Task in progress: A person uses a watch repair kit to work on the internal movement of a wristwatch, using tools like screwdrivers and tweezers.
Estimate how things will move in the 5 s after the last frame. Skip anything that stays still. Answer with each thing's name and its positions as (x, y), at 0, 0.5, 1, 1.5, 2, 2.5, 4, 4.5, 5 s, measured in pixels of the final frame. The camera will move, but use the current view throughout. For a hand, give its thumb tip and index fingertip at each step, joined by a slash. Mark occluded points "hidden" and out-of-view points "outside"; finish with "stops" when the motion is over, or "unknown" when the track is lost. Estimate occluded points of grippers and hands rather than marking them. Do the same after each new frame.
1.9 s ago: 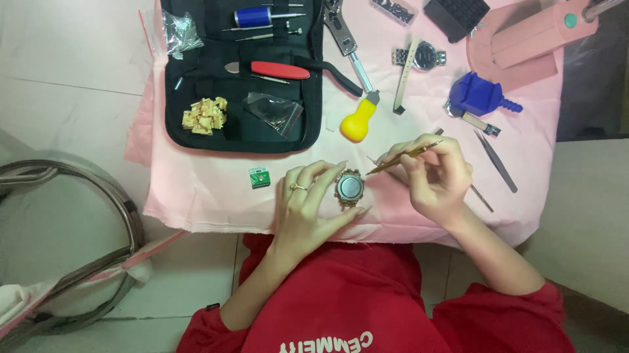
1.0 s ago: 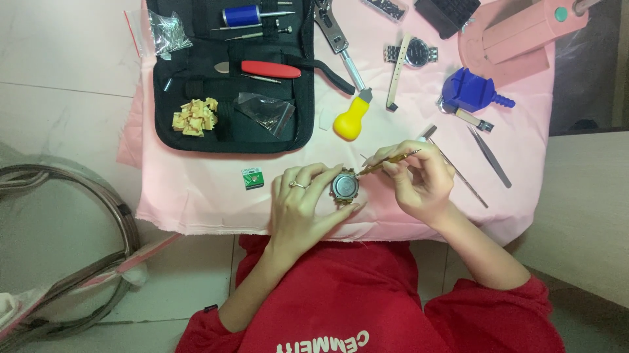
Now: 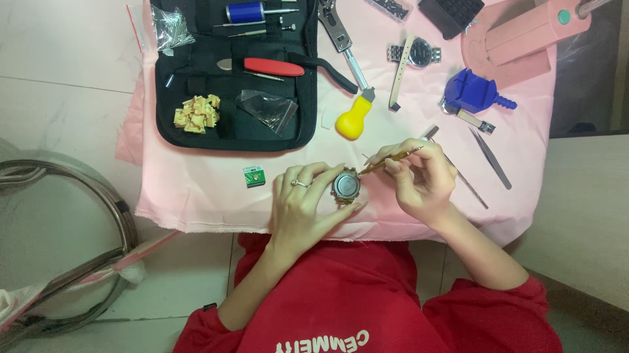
left hand: (359, 205)/(343, 168) (358, 205)/(343, 168) (359, 204)/(343, 168) (359, 206)/(344, 168) (358, 205)/(344, 168) (358, 205)/(344, 168) (349, 194)/(347, 184) (334, 188)/(338, 195) (335, 186)/(336, 190)

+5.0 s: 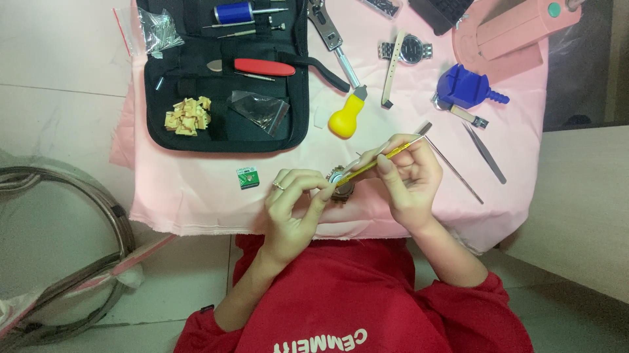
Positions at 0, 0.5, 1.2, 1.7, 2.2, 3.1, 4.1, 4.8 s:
gold spring bar tool: (377, 163) (375, 164) (376, 164) (377, 162) (375, 168) (372, 181) (376, 183) (447, 153)
left hand: (328, 185)/(330, 189) (323, 180)/(331, 198) (319, 179)/(327, 192) (322, 181)/(327, 185) (322, 180)/(327, 194) (317, 182)/(320, 199) (320, 181)/(322, 199) (336, 184)/(330, 167)
right hand: (382, 158)/(384, 147) (381, 158)/(383, 148) (381, 159)/(387, 149) (385, 156)/(389, 146) (379, 165)/(389, 154) (352, 190)/(360, 177) (348, 186)/(355, 183) (446, 152)/(416, 155)

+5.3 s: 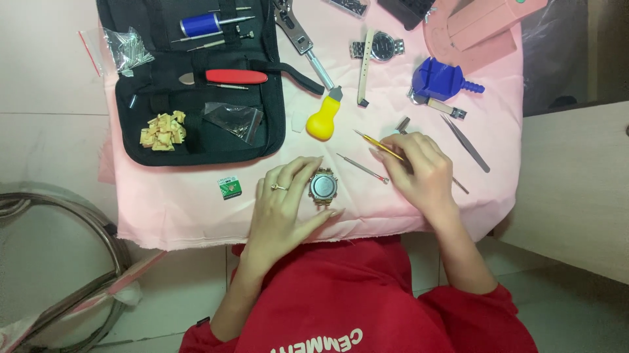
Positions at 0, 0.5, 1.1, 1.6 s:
gold spring bar tool: (395, 155) (386, 147) (375, 145) (375, 145)
small silver screwdriver: (364, 168) (364, 168) (371, 171) (348, 174)
right hand: (379, 147)/(383, 140) (358, 176)/(372, 158) (393, 160)/(384, 151) (367, 166)/(343, 155)

